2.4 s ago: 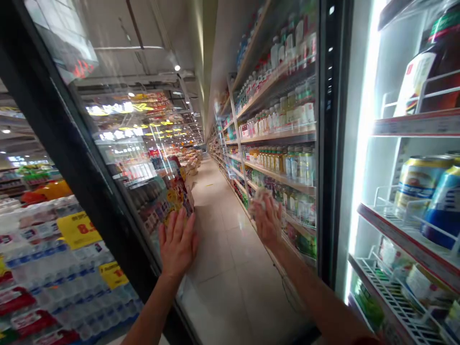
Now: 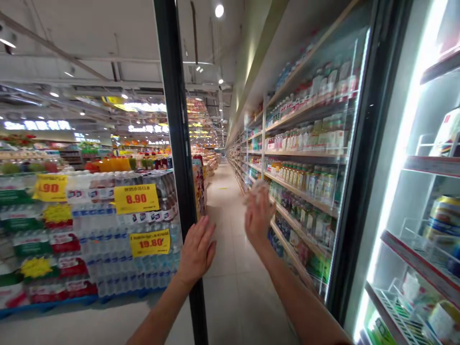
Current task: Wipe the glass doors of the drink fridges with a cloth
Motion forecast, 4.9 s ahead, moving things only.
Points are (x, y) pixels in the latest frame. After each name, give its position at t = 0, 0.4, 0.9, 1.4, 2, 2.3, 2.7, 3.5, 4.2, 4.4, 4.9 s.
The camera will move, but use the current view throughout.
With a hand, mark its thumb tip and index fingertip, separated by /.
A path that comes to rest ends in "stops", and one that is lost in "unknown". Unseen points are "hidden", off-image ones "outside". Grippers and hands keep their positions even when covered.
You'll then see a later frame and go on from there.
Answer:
small whitish cloth: (257, 194) (266, 182) (273, 170) (277, 165) (312, 132) (238, 152) (245, 134) (325, 151) (263, 169) (323, 157) (310, 156)
black-framed glass fridge door: (262, 187) (264, 181) (260, 176) (261, 177) (270, 181) (269, 179) (270, 178) stops
left hand: (211, 240)/(215, 225) (215, 234)/(210, 218) (225, 214)/(220, 196) (235, 186)/(230, 166) (233, 182)/(229, 164) (232, 182)/(228, 164) (231, 181)/(228, 164) (235, 163)/(232, 145) stops
right hand: (248, 211)/(249, 195) (253, 202)/(254, 186) (268, 187)/(267, 171) (278, 182)/(274, 167) (299, 144)/(302, 130) (247, 161)/(235, 151) (251, 149)/(243, 135) (313, 159)/(321, 145) (269, 182)/(261, 173) (312, 165)/(316, 152) (300, 164)/(305, 150)

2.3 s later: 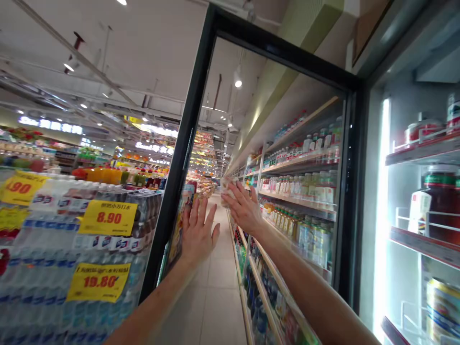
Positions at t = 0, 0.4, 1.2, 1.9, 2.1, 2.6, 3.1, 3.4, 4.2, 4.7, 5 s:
small whitish cloth: (230, 194) (239, 179) (312, 209) (251, 215) (311, 214) (298, 210) (254, 210) (218, 170) (253, 185) (248, 165) (243, 199)
black-framed glass fridge door: (255, 228) (256, 227) (259, 225) (257, 222) (258, 222) (258, 223) (259, 221) (259, 221) (260, 219) (257, 216) (256, 216)
left hand: (217, 223)/(217, 205) (216, 223)/(217, 205) (224, 205)/(225, 187) (225, 205)/(225, 188) (225, 206)/(225, 188) (223, 206)/(225, 189) (259, 217)/(260, 200) (227, 180)/(228, 165) (255, 205)/(263, 188) (251, 190)/(258, 176) (238, 219)/(253, 210)
right hand: (236, 205)/(227, 193) (242, 194)/(237, 179) (301, 214)/(308, 201) (256, 230)/(249, 219) (300, 219)/(305, 208) (288, 217)/(294, 203) (256, 224)/(268, 202) (277, 215)/(286, 202) (274, 219)/(282, 204) stops

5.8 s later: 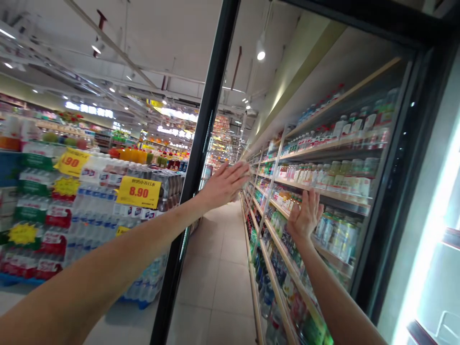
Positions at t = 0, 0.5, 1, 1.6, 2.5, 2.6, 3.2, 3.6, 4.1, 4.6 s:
small whitish cloth: (239, 178) (270, 205) (284, 203) (292, 181) (252, 236) (243, 216) (247, 229) (273, 231) (281, 238) (299, 194)
left hand: (238, 202)/(250, 188) (262, 215)/(276, 208) (280, 214)/(295, 208) (290, 200)/(301, 189) (242, 238)/(256, 235) (239, 228)/(252, 221) (239, 234)/(253, 229) (266, 243)/(279, 239) (279, 245)/(290, 245) (294, 212)/(306, 209)
right hand: (296, 205)/(305, 191) (291, 211)/(303, 194) (303, 212)/(318, 200) (303, 220)/(317, 205) stops

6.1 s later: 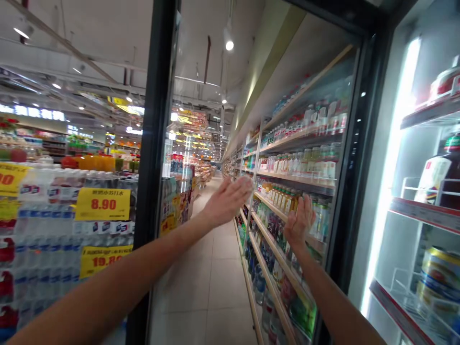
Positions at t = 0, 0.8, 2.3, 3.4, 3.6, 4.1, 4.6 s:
small whitish cloth: (244, 187) (203, 195) (204, 205) (241, 207) (246, 235) (243, 209) (188, 192)
left hand: (241, 206)/(253, 196) (209, 218)/(219, 203) (213, 225)/(225, 215) (240, 228)/(250, 218) (242, 238)/(254, 232) (241, 223)/(252, 213) (192, 202)/(195, 186)
right hand: (293, 212)/(301, 198) (274, 212)/(288, 197) (270, 213)/(282, 199) (269, 212)/(280, 197) stops

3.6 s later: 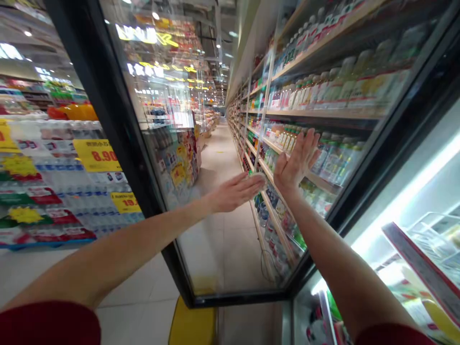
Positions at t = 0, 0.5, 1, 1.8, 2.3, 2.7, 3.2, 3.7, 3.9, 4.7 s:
small whitish cloth: (253, 182) (248, 152) (166, 129) (211, 136) (223, 128) (227, 132) (232, 101) (223, 115) (232, 169) (201, 175)
black-framed glass fridge door: (248, 123) (253, 119) (254, 121) (254, 127) (247, 122) (248, 122) (241, 127) (233, 123) (236, 123) (241, 133)
left hand: (248, 186)/(263, 179) (246, 170)/(261, 157) (178, 145)/(173, 120) (216, 153)/(222, 136) (229, 148)/(237, 130) (232, 151)/(243, 134) (236, 126)/(245, 102) (220, 143)/(234, 125) (224, 184)/(239, 175) (206, 185)/(209, 174)

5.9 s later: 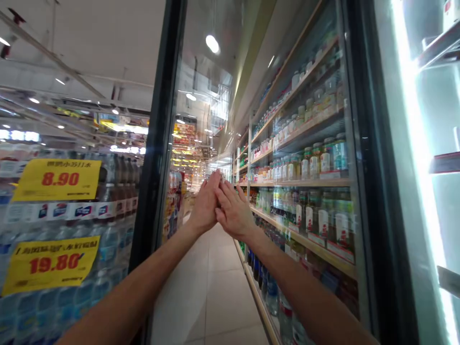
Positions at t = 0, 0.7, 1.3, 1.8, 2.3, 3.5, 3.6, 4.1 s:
small whitish cloth: (218, 190) (218, 215) (336, 188) (329, 215) (277, 225) (314, 243) (320, 244) (301, 251)
black-framed glass fridge door: (252, 134) (245, 127) (250, 121) (250, 126) (248, 123) (241, 172) stops
left hand: (226, 205)/(220, 180) (209, 212)/(211, 188) (212, 224)/(210, 193) (212, 227)/(211, 196) (206, 266)/(209, 235) (204, 296)/(207, 261) (203, 296)/(207, 261) (201, 303)/(207, 270)
right hand: (218, 209)/(214, 187) (222, 219)/(221, 196) (322, 192)/(335, 173) (319, 225)/(327, 201) (271, 246)/(270, 218) (302, 267)/(307, 238) (302, 265)/(311, 238) (290, 278)/(295, 247)

